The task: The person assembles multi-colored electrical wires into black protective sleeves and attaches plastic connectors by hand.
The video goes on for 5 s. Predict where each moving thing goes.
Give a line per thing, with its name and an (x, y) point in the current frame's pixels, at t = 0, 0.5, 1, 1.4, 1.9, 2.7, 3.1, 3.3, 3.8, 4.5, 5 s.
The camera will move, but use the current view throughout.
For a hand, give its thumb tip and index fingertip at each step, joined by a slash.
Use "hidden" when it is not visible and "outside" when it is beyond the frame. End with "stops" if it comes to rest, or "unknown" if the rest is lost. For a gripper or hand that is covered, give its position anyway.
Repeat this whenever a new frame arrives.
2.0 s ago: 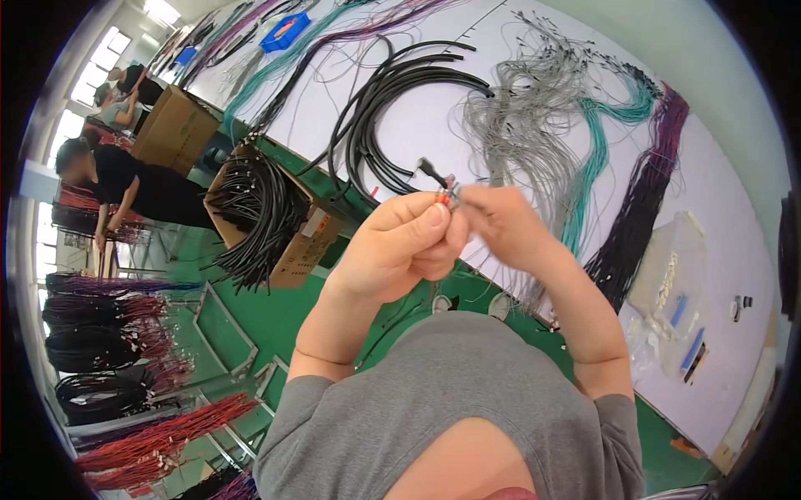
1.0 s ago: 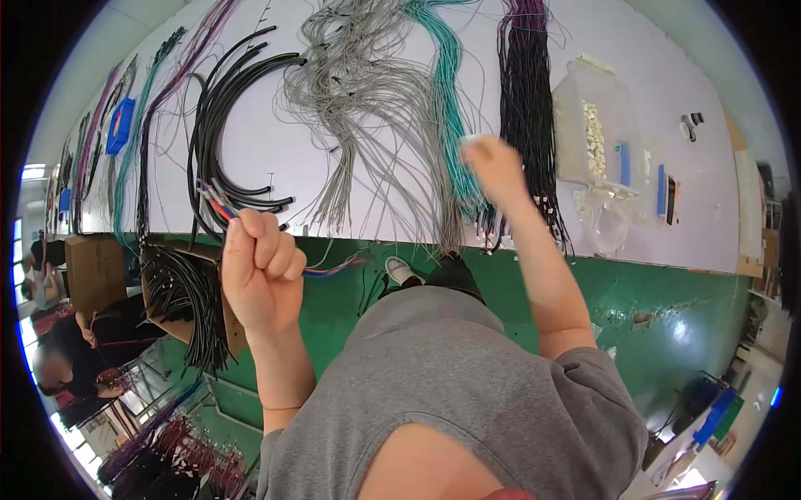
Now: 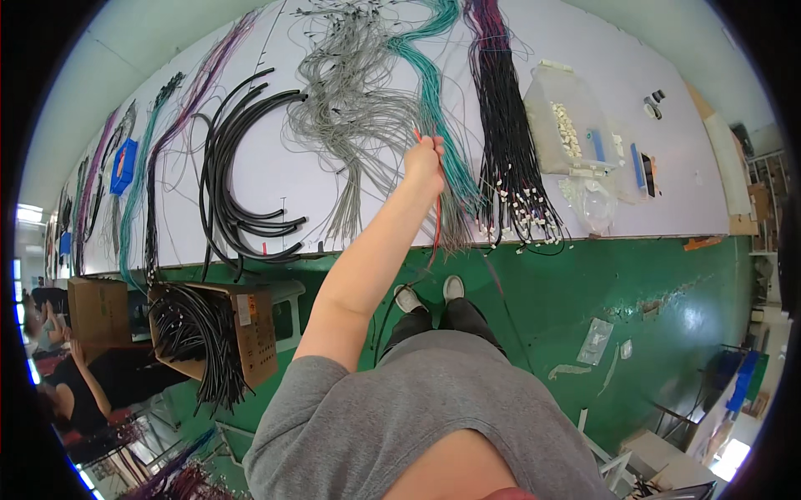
multi-colored wire bundle: (437, 206) (327, 238) (301, 403) (238, 383) (202, 357) (212, 321) (190, 303) (174, 294) (180, 285) (187, 283) (192, 283)
black protective sleeve: hidden hidden hidden hidden hidden (224, 170) (172, 170) (153, 148) (140, 175) (143, 190) (141, 209)
left hand: (425, 138)/(439, 140) (264, 186)/(277, 179) (260, 389)/(276, 378) (181, 386)/(186, 377) (162, 342)/(175, 338) (206, 327)/(217, 315) (190, 309)/(203, 296) (173, 309)/(188, 287) (184, 298)/(192, 283) (189, 292)/(200, 286) (197, 288)/(203, 293)
right hand: (540, 417)/(547, 410) (564, 354)/(565, 346) (338, 386)/(337, 379) (345, 362)/(353, 354) (312, 317)/(301, 309) (270, 226)/(276, 217) (219, 190)/(204, 195) (170, 189)/(160, 181) (170, 251)/(162, 239) (174, 268)/(167, 256) (173, 268)/(166, 254)

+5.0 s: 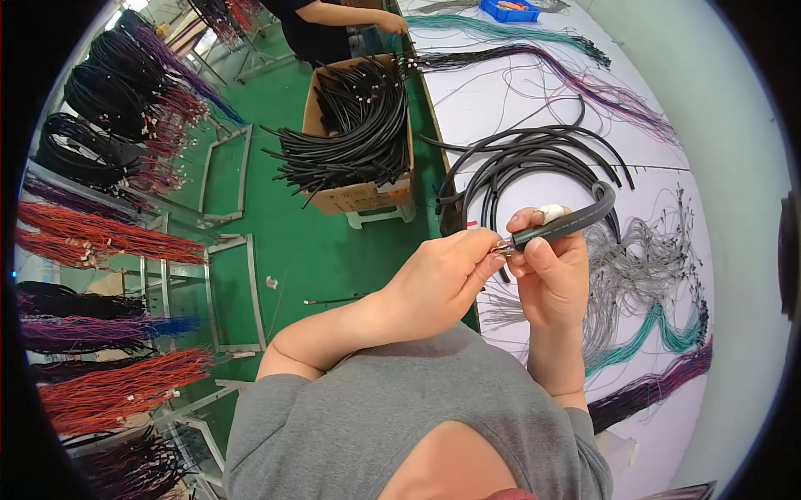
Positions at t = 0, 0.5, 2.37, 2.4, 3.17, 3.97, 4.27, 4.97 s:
multi-colored wire bundle: (502, 247) (504, 250) (472, 254) (477, 254) (557, 237) (571, 231) (549, 247) (654, 289)
black protective sleeve: (603, 200) (594, 188) (599, 176) (604, 174) (707, 171) (692, 220) (678, 246) (757, 336)
left hand: (500, 260)/(490, 262) (502, 259)/(500, 267) (500, 193)/(517, 235) (500, 205)/(512, 246) (536, 248)/(531, 273) (561, 248)/(551, 269) (544, 266)/(540, 279) (597, 293)/(581, 311)
right hand: (533, 245)/(540, 216) (529, 248)/(535, 220) (530, 226)/(517, 223) (547, 219)/(534, 218) (644, 216)/(634, 201) (623, 211)/(617, 201) (591, 232)/(579, 215) (754, 313)/(739, 292)

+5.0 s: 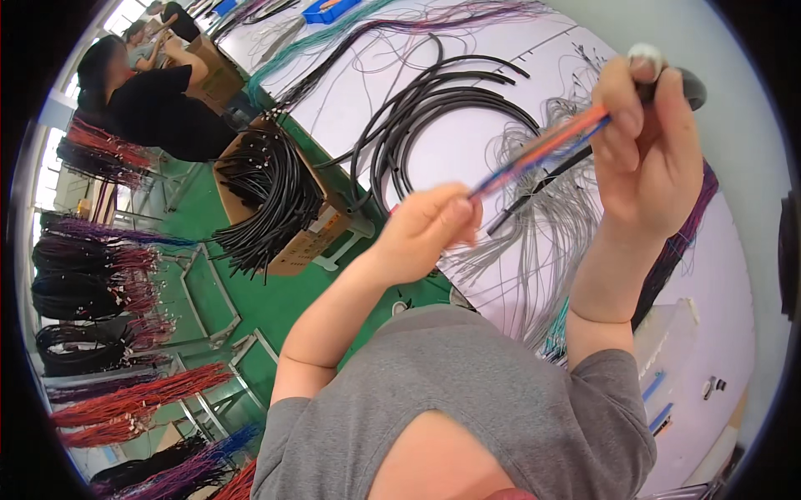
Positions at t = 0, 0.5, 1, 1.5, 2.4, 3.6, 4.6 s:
multi-colored wire bundle: (536, 152) (469, 172) (464, 145) (445, 154) (263, 328) (656, 392) (663, 383)
black protective sleeve: (691, 95) (653, 118) (654, 117) (594, 79) (360, 203) (609, 407) (638, 408)
left hand: (466, 204)/(473, 229) (466, 189)/(481, 211) (446, 187)/(456, 206) (421, 187)/(436, 201) (221, 303)/(240, 312) (605, 410)/(605, 411) (654, 391)/(654, 387)
right hand: (662, 74)/(610, 69) (570, 90)/(515, 94) (544, 111)/(509, 107) (469, 110)/(432, 107) (557, 117)/(536, 110) (687, 379)/(668, 378) (662, 391)/(661, 385)

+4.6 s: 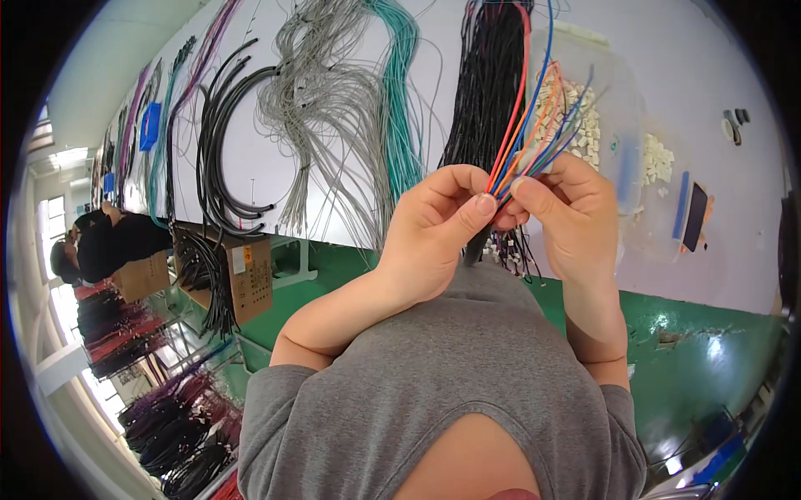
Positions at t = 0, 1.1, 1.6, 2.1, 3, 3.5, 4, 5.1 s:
multi-colored wire bundle: (511, 169) (285, 169) (494, 136) (507, 165) (427, 171) (425, 175) stops
black protective sleeve: (474, 247) (418, 223) (446, 223) (439, 129) (429, 120) (426, 124) hidden hidden
white plastic connector: hidden hidden hidden hidden (545, 165) (539, 162) (538, 181) (519, 218)
left hand: (489, 197)/(495, 188) (141, 132)/(157, 127) (485, 160)/(502, 169) (497, 188)/(508, 198) (477, 198)/(471, 202) (474, 199)/(467, 207) (474, 193)/(470, 201) (477, 190)/(486, 203)
right hand: (521, 185)/(515, 175) (478, 100)/(479, 102) (572, 147)/(570, 143) (545, 147)/(539, 142) (578, 161)/(549, 125) (570, 165)/(554, 134) (556, 181)/(548, 167) (523, 180)/(515, 158)

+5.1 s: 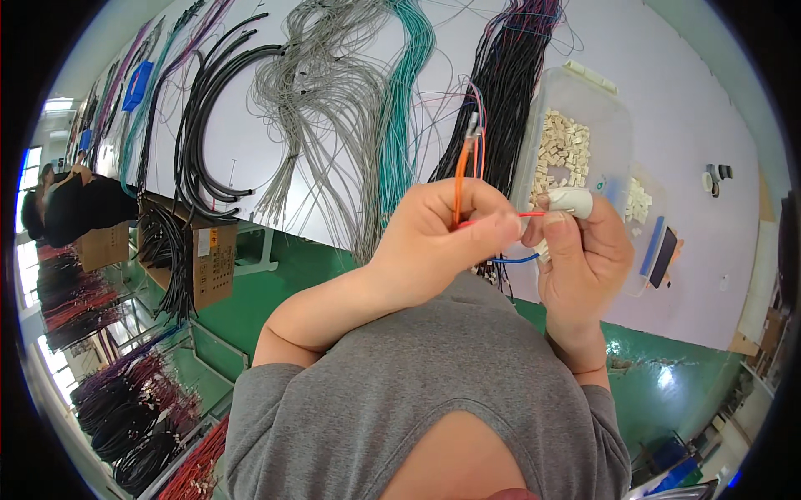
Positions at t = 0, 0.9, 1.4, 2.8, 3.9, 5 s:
multi-colored wire bundle: (459, 200) (455, 217) (456, 213) (531, 208) (520, 207) (548, 229)
white plastic connector: (543, 251) (524, 230) (562, 213) hidden hidden hidden
left hand: (509, 220)/(511, 232) (488, 215)/(483, 227) (497, 223)/(493, 249) (521, 217)/(518, 211) (548, 238)/(535, 228) (539, 237)/(534, 241)
right hand: (552, 218)/(550, 198) (518, 254)/(545, 198) (588, 208)/(573, 190) (557, 220)/(561, 209) (541, 193)/(535, 178) (542, 188)/(541, 183)

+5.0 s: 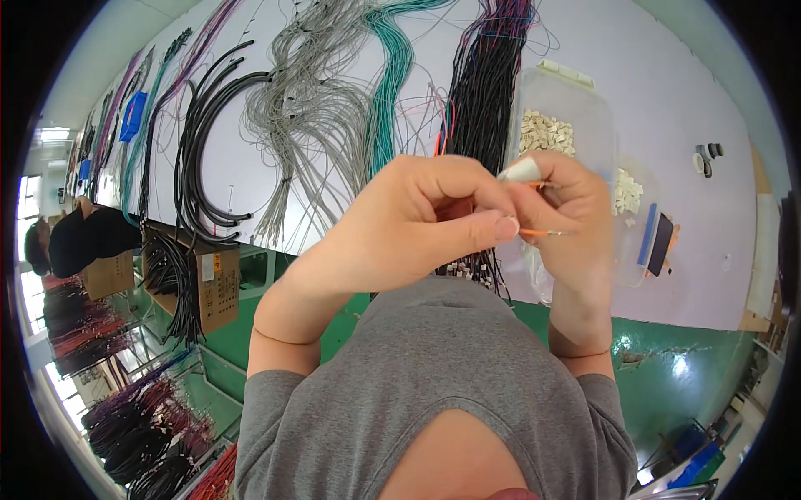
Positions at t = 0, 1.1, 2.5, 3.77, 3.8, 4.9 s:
multi-colored wire bundle: (516, 225) hidden (476, 245) (490, 238) (489, 236) (496, 238)
white plastic connector: hidden (548, 181) (539, 224) (540, 213) (541, 211) (535, 215)
right hand: (509, 186)/(508, 182) (564, 192)/(564, 153) (561, 229)/(547, 196) (543, 204)/(538, 170) (548, 201)/(543, 172) (549, 209)/(551, 200)

